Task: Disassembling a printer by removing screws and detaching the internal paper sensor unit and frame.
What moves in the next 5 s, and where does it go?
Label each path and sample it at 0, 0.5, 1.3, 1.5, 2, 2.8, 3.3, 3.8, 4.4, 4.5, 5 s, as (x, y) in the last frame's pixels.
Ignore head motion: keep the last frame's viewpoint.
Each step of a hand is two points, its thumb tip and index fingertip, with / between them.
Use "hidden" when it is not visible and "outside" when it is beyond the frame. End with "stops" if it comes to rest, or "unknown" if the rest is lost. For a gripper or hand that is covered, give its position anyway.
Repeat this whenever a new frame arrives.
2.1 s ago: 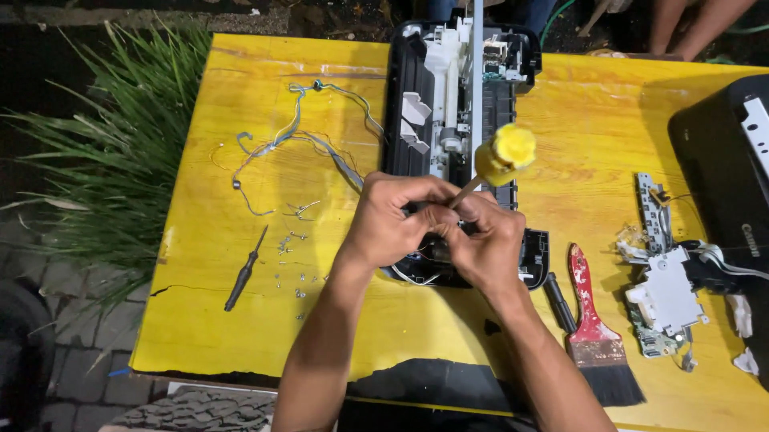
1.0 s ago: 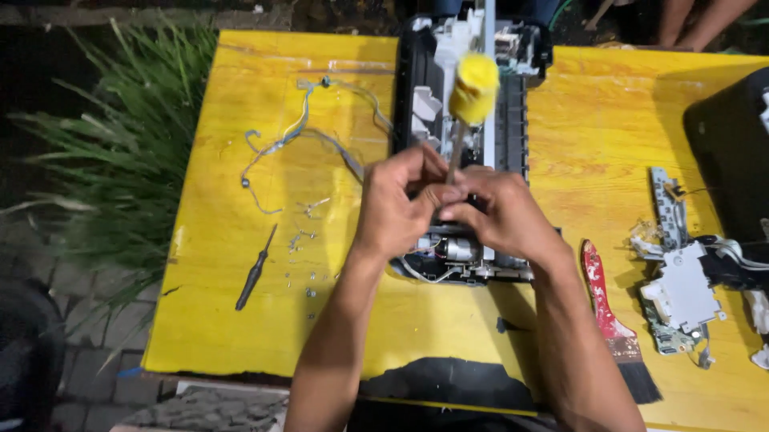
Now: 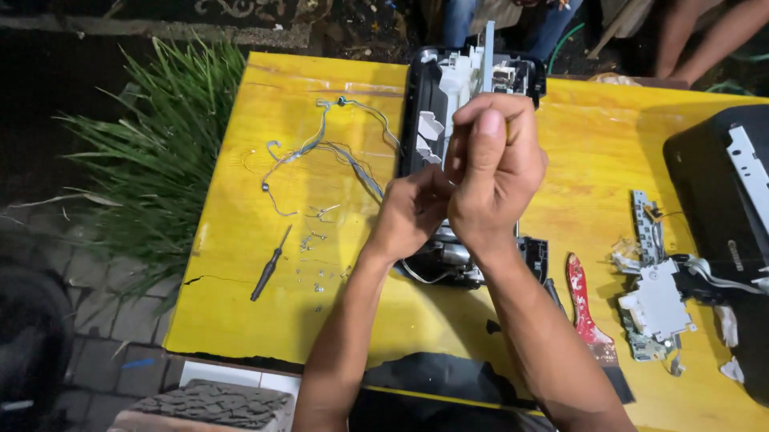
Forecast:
long screwdriver with yellow handle: (461, 135) (461, 127) (464, 158) (447, 164) (465, 152) (441, 164) (469, 150) (435, 145) (439, 144) (448, 147) (455, 151)
left hand: (456, 196)/(459, 197) (458, 201)/(448, 195) (426, 212)/(432, 226) (422, 212)/(427, 227) (439, 209)/(432, 221) (437, 210)/(431, 217) (446, 216)/(434, 214) (417, 213)/(429, 217) (419, 215)/(418, 221) (429, 219)/(429, 220) (431, 215)/(429, 213)
right hand: (497, 115)/(458, 115) (489, 118)/(448, 84) (448, 181)/(439, 185) (454, 182)/(430, 195) (472, 178)/(451, 164) (446, 175)/(428, 206) (451, 187)/(450, 172) (438, 174)/(416, 186) (444, 172)/(425, 160) (459, 175)/(446, 155) (459, 167)/(431, 201)

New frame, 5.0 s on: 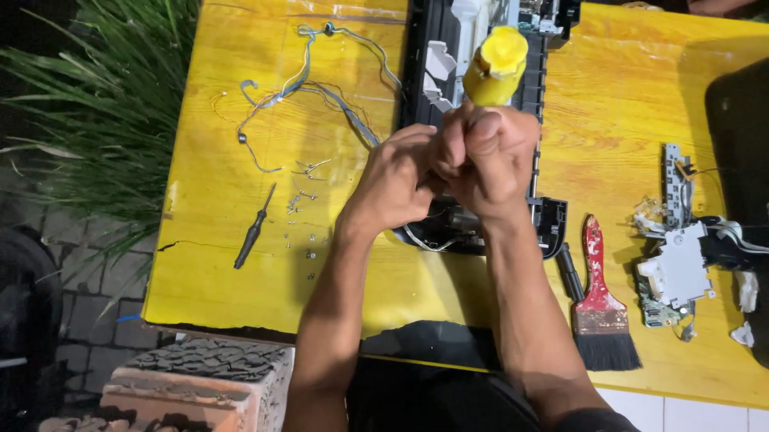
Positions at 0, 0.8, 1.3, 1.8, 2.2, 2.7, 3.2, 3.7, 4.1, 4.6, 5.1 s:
long screwdriver with yellow handle: (487, 94) (491, 92) (502, 83) (477, 95) (471, 68) (503, 108) (523, 110) (512, 66) (489, 104) (502, 103) (524, 121)
left hand: (441, 173)/(439, 171) (447, 174)/(439, 175) (459, 183)/(441, 178) (438, 173)/(443, 177) (447, 176)/(436, 185) (451, 178)/(437, 185) (454, 169)/(442, 180) (453, 184)/(443, 172) (449, 182)/(446, 184) (443, 172)/(440, 184) (453, 186)/(446, 185)
right hand: (492, 116)/(448, 160) (496, 124)/(448, 152) (503, 112)/(480, 98) (478, 126)/(435, 154) (472, 112)/(430, 113) (502, 132)/(479, 162) (501, 137)/(487, 128) (503, 104)/(468, 138) (498, 128)/(484, 120) (497, 131)/(455, 158) (492, 149)/(483, 132)

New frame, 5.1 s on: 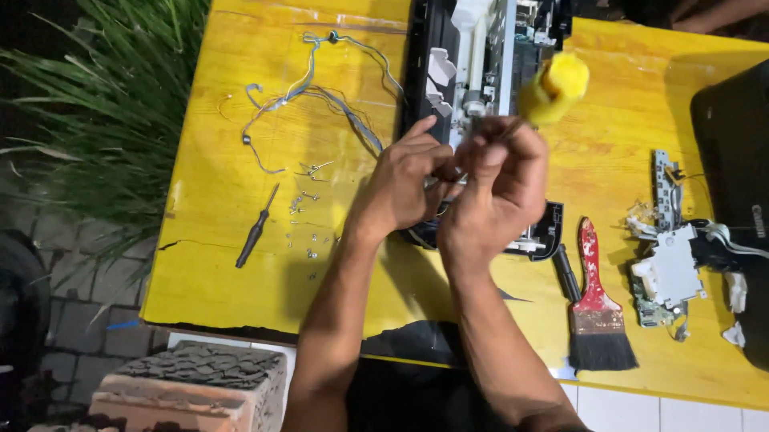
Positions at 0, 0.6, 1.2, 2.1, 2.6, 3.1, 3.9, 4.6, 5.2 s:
long screwdriver with yellow handle: (530, 115) (508, 89) (491, 107) (524, 91) (498, 105) (510, 94) (511, 95) (516, 96) (501, 97)
left hand: (457, 185)/(451, 183) (450, 181)/(464, 172) (447, 176)/(447, 182) (463, 183)/(450, 177) (468, 187)/(458, 166) (480, 192)/(445, 179) (477, 187)/(456, 175) (468, 189)/(451, 174) (459, 184)/(453, 179)
right hand: (500, 141)/(490, 127) (509, 119)/(471, 120) (476, 136)/(463, 138) (472, 139)/(478, 143) (455, 155)/(453, 174) (462, 150)/(482, 154) (457, 151)/(470, 141) (467, 163)/(468, 153) (462, 169)/(455, 157)

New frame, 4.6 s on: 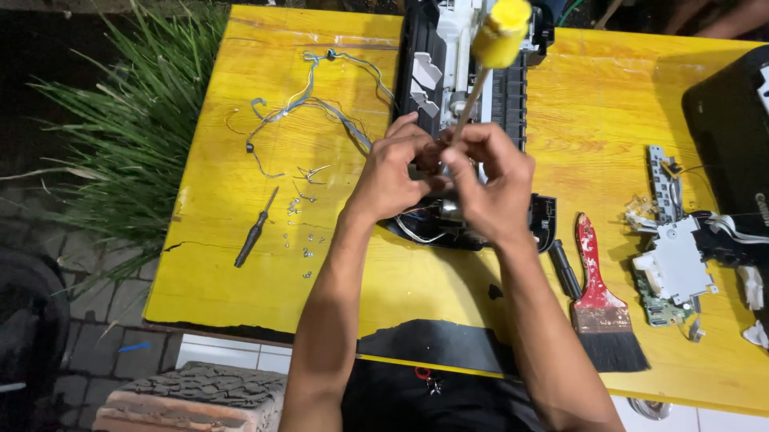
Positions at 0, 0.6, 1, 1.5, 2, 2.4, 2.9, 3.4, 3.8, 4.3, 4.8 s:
long screwdriver with yellow handle: (482, 79) (471, 85) (480, 96) (472, 91) (464, 104) (490, 70) (497, 65) (513, 94) (564, 85) (646, 104) (648, 120)
small silver screw: hidden hidden hidden hidden hidden hidden hidden hidden hidden (432, 168) (395, 206)
left hand: (453, 183)/(436, 167) (443, 178)/(436, 172) (446, 175)/(429, 169) (444, 178)/(432, 168) (436, 186)/(435, 166) (438, 176)/(431, 164) (441, 175)/(434, 167) (447, 177)/(434, 169) (455, 188)/(447, 162) (430, 172)/(447, 148) (428, 155)/(436, 152)
right hand: (442, 148)/(442, 137) (440, 156)/(432, 144) (431, 165)/(437, 161) (440, 159)/(436, 153) (427, 171)/(450, 165) (441, 157)/(441, 148) (451, 158)/(438, 153) (435, 164)/(455, 155) (453, 152)/(465, 149) (509, 130)/(516, 128) (558, 126)/(558, 124)

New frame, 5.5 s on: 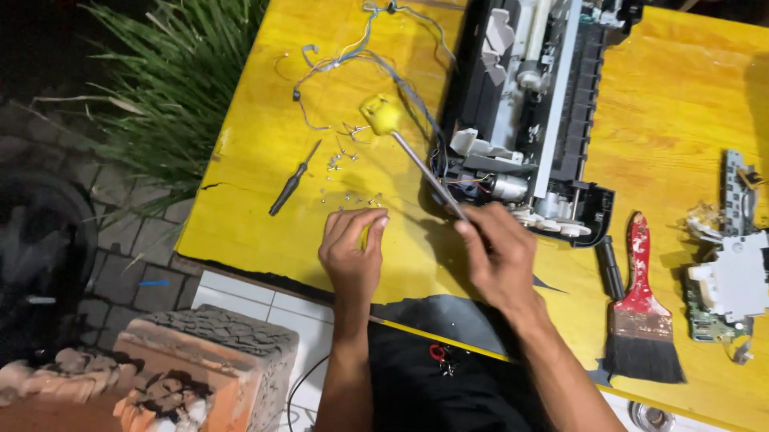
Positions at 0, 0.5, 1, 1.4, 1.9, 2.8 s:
long screwdriver with yellow handle: (410, 152) (378, 167) (384, 159) (392, 156) (393, 160) (387, 165)
small silver screw: (387, 216) (361, 206) (338, 197) (339, 200) (346, 201) (342, 195)
left hand: (384, 216)/(386, 212) (358, 206)/(360, 201) (336, 201)/(333, 193) (334, 198)/(337, 192) (346, 206)/(341, 201) (337, 196)/(337, 189)
right hand: (459, 220)/(452, 209) (425, 238)/(418, 215) (428, 243)/(418, 209) (428, 252)/(408, 211) (417, 260)/(403, 215) (422, 261)/(403, 218)

